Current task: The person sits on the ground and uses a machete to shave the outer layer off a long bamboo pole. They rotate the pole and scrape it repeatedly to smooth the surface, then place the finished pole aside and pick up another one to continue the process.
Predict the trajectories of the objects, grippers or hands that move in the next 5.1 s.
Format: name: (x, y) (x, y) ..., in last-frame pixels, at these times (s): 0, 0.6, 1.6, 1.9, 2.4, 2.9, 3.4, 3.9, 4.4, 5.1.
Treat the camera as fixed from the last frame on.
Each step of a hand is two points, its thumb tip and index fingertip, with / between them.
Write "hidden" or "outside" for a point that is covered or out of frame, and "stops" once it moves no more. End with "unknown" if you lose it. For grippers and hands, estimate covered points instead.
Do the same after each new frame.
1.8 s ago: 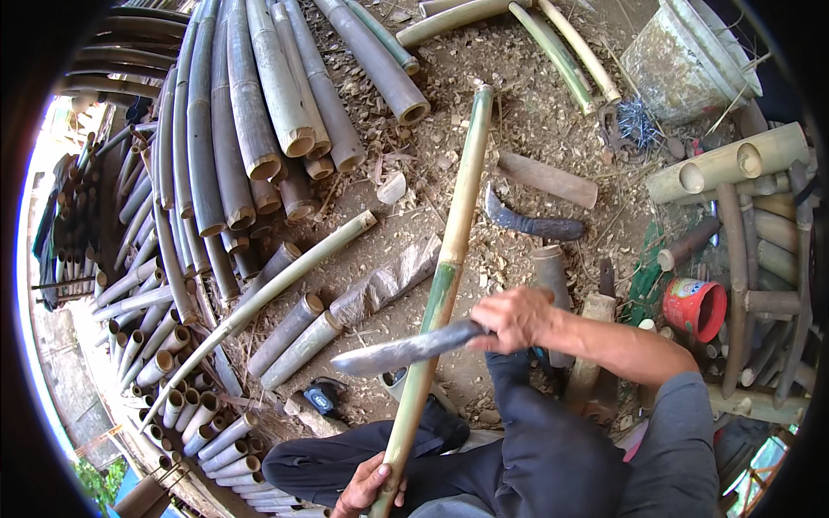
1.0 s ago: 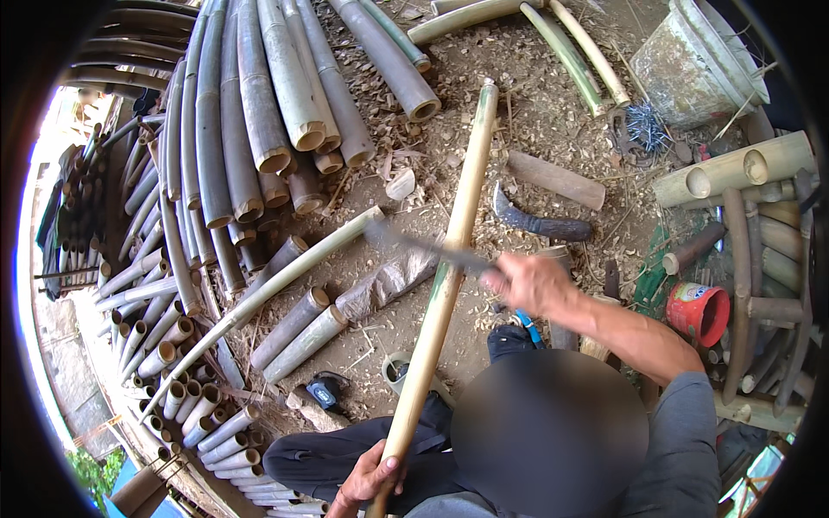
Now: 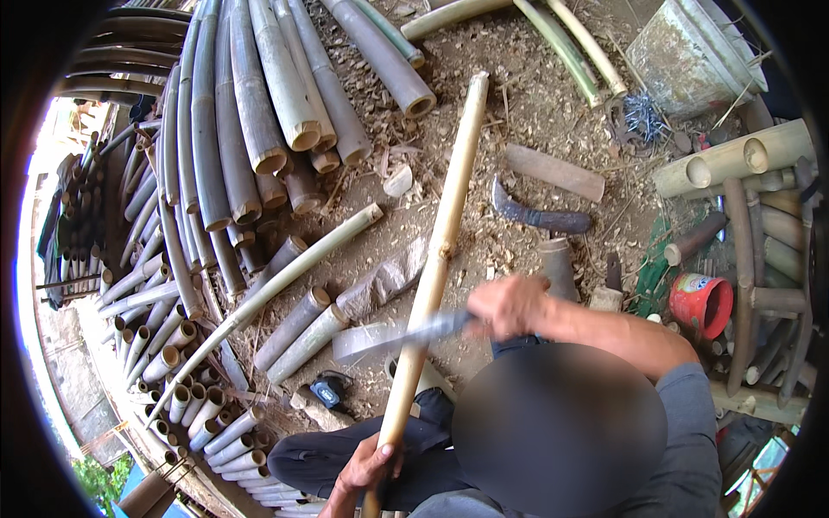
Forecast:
long shaved bamboo pole: (429, 295) (428, 297) (432, 300) (429, 301) (421, 303) (415, 319) (420, 339) (424, 337) stops
machete with wooden handle: (438, 328) (442, 280) (438, 335) (437, 329) (435, 277) (468, 231) (447, 313) (475, 251) (482, 245) (458, 335)
left hand: (387, 446)/(402, 447) (400, 442)/(397, 437) (394, 442)/(401, 447) (382, 437)/(403, 450) (371, 434)/(401, 456) (370, 455)/(349, 441) (371, 459)/(355, 451) (373, 459)/(356, 449) stops
right hand: (465, 309)/(489, 297) (466, 285)/(497, 276) (463, 350)/(482, 319) (461, 339)/(484, 314) (455, 303)/(484, 293) (508, 272)/(503, 269) (475, 333)/(489, 344) (483, 280)/(491, 295) (491, 266)/(494, 281) (493, 352)/(509, 353)

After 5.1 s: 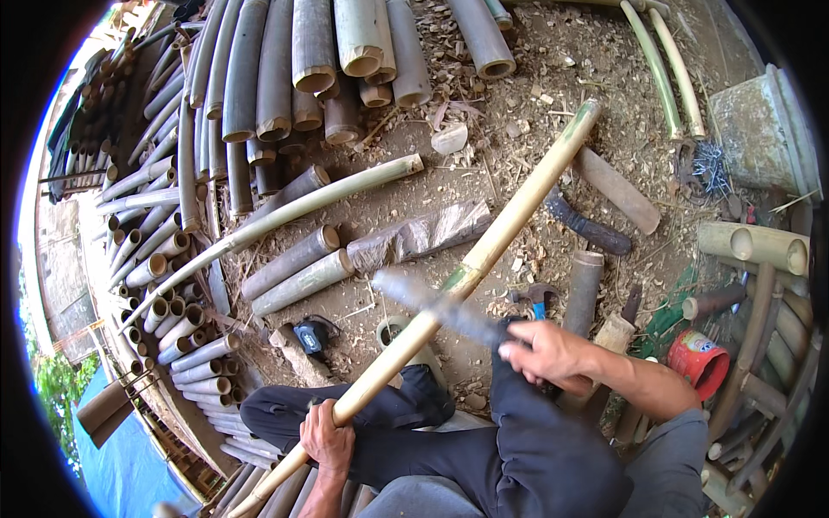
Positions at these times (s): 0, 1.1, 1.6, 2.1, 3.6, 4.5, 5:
long shaved bamboo pole: (433, 315) (423, 312) (430, 315) (431, 316) (425, 308) (423, 302) (424, 297)
machete with wooden handle: (473, 324) (473, 306) (528, 240) (532, 241) (484, 297) (487, 288) (467, 321)
right hand: (504, 352)/(518, 358) (503, 333)/(509, 343) (516, 291)/(522, 304) (532, 265)/(535, 279) (512, 326)/(520, 340) (510, 318)/(517, 333) (498, 344)/(508, 351)

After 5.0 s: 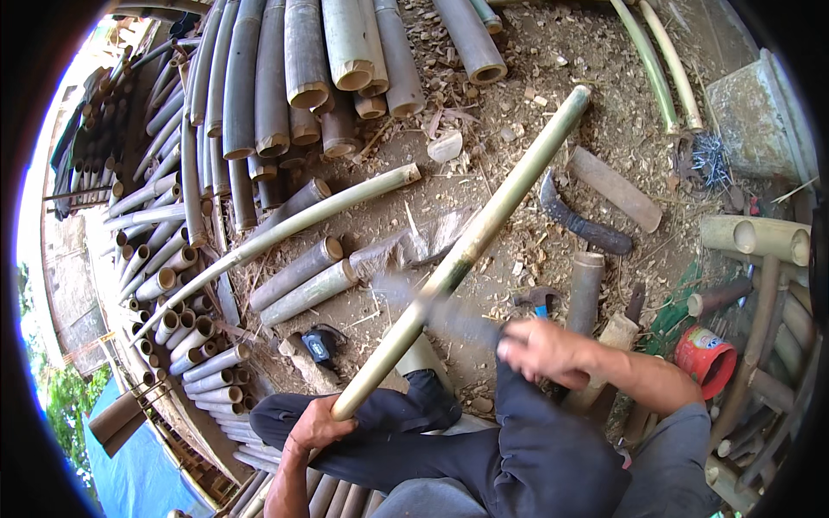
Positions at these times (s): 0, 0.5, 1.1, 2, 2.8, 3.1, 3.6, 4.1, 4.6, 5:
long shaved bamboo pole: (427, 303) (427, 303) (420, 304) (419, 313) (464, 293) (463, 294) (464, 290) stops
machete with wooden handle: (469, 326) (547, 232) (540, 231) (505, 254) (507, 265) (493, 289) (510, 254) (492, 284) (479, 296) (472, 310)
left hand: (355, 424)/(351, 415) (351, 425)/(348, 405) (346, 426)/(331, 418) (348, 424)/(333, 415) (405, 424)/(389, 406) (404, 420)/(389, 406) (403, 419)/(390, 409) (397, 418)/(393, 412) stops
right hand: (499, 349)/(510, 355) (552, 255)/(547, 268) (543, 252)/(541, 269) (515, 292)/(520, 305) (520, 321)/(516, 288) (518, 331)/(509, 303) (539, 294)/(530, 263) (536, 305)/(522, 280) (510, 331)/(499, 304) (514, 331)/(500, 303)

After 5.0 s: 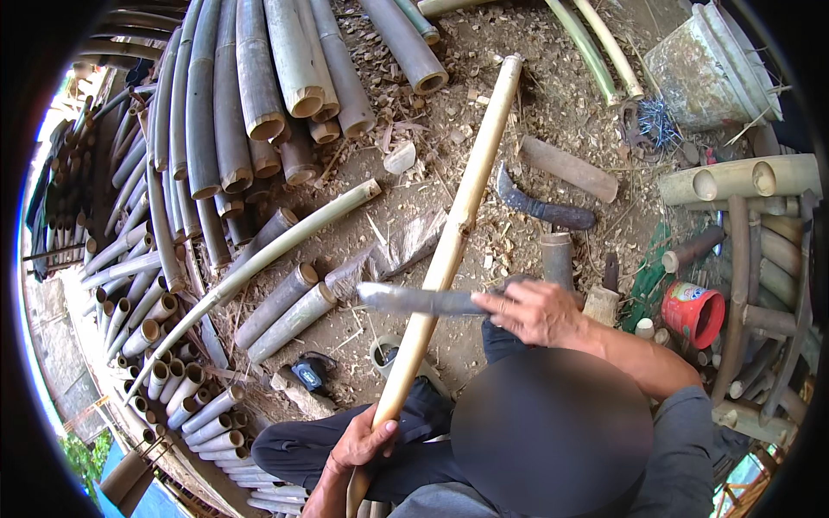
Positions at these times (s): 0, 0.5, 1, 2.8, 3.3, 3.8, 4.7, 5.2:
long shaved bamboo pole: (434, 287) (441, 266) (406, 288) hidden hidden (323, 347) (287, 396) (335, 392)
machete with wooden handle: (451, 303) (512, 196) (610, 210) (602, 212) stops
wooden chopping block: (385, 258) (385, 258) (385, 258) (385, 258) (385, 258) (380, 261) (372, 267) (409, 290)
left hand: (395, 421)/(398, 419) (405, 359)/(422, 347) (378, 394)/(359, 359) unknown
right hand: (495, 316)/(476, 290) (543, 244)/(539, 210) (612, 253)/(626, 218) (601, 177)/(626, 120) (583, 110)/(721, 53) (457, 233)/(478, 213) (431, 237)/(408, 206) (452, 330)/(467, 291)

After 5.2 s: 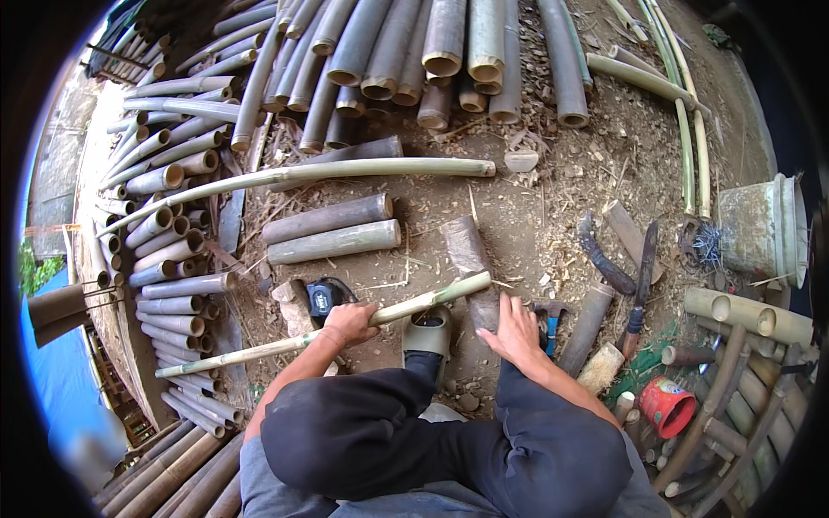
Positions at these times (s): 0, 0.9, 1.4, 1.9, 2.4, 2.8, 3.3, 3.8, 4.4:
long shaved bamboo pole: (334, 332) (348, 329) (352, 332) stops
machete with wooden handle: (642, 287) (587, 262) (483, 276) (479, 268) (485, 274) (484, 275) (480, 263) (482, 271) (486, 275)
left hand: (376, 332)/(369, 313) (432, 312)/(417, 304) (432, 318)/(410, 312) (431, 320)/(410, 313) (431, 320)/(415, 309) (430, 320)/(416, 308) (431, 320)/(417, 305) (430, 320)/(421, 302) (431, 322)/(423, 302)
right hand: (482, 324)/(509, 296) (578, 315)/(581, 298) (504, 302)/(507, 289) (499, 300)/(503, 286) (503, 300)/(508, 289) (502, 303)/(508, 295) (496, 301)/(502, 286) (501, 299)/(504, 286) (507, 300)/(511, 292)

